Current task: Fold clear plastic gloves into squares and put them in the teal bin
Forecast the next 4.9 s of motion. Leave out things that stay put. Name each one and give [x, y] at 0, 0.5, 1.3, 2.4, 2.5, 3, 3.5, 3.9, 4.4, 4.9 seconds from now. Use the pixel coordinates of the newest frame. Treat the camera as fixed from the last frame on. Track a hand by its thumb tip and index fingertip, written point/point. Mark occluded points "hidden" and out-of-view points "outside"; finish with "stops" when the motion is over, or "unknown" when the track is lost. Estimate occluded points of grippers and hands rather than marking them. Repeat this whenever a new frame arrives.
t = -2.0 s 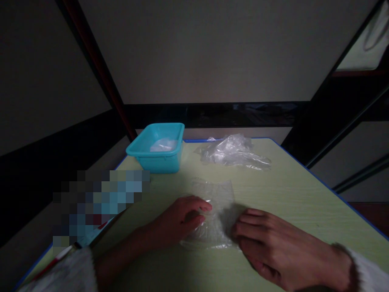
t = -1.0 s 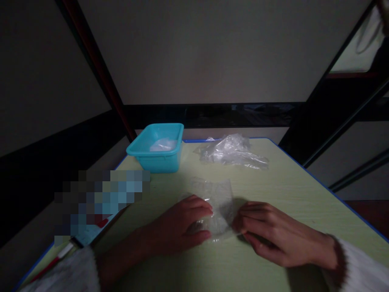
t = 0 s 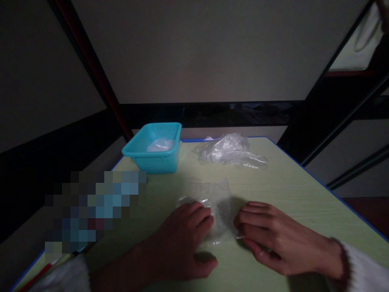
folded clear plastic glove: [213, 210] [213, 206] [209, 204] [208, 188] stops
left hand: [213, 259]/[215, 228] [206, 228]/[216, 224] [197, 229]/[203, 208] [182, 196]/[183, 179] stops
right hand: [245, 239]/[245, 249] [241, 236]/[233, 227] [239, 217]/[226, 214] [227, 186]/[228, 173] [228, 187]/[227, 173] [227, 192]/[221, 180] [227, 178]/[228, 168] [225, 176]/[228, 166] [225, 176]/[223, 167] [228, 175]/[221, 171]

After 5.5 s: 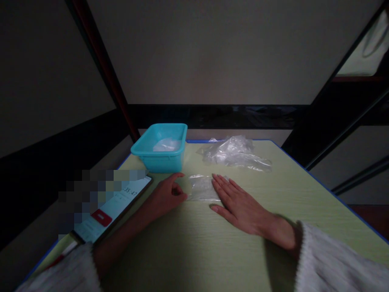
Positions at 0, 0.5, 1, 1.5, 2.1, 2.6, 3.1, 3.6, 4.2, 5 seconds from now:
left hand: [186, 196]/[186, 177] [206, 198]/[207, 184] [228, 213]/[212, 184] [223, 212]/[204, 184] [224, 208]/[208, 181] [217, 202]/[202, 179] [217, 201]/[201, 179] [213, 214]/[220, 195] [203, 203]/[209, 186] [210, 217]/[219, 202]
right hand: [211, 209]/[210, 183] [211, 210]/[207, 185] [214, 212]/[211, 183] [211, 214]/[211, 183] [212, 211]/[211, 182] [211, 208]/[211, 182] [214, 211]/[214, 181] [231, 187]/[222, 178] [233, 203]/[228, 203] [228, 203]/[230, 206]

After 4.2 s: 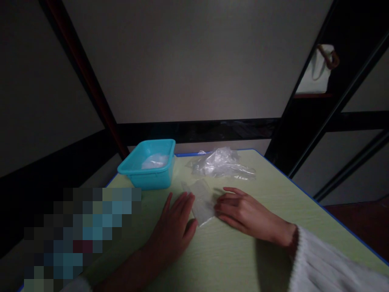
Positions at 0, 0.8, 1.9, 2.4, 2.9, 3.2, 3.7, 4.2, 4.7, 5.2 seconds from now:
left hand: [192, 219]/[197, 200] [198, 232]/[207, 216] [194, 223]/[202, 210] [195, 208]/[195, 215] [191, 204]/[190, 191] [193, 203]/[185, 183] [192, 208]/[185, 181] [190, 206]/[186, 182] [188, 200]/[185, 184] [196, 214]/[202, 197]
right hand: [219, 216]/[215, 216] [216, 216]/[218, 218] [215, 210]/[216, 215] [210, 196]/[214, 201] [212, 194]/[210, 191] [213, 194]/[210, 185] [208, 207]/[204, 201] [194, 231]/[196, 198] [193, 235]/[196, 199] [193, 235]/[199, 196]

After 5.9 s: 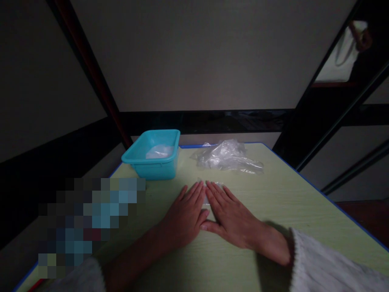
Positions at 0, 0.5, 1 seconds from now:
right hand: [199, 225]/[204, 189] [207, 221]/[212, 189] [215, 204]/[212, 189]

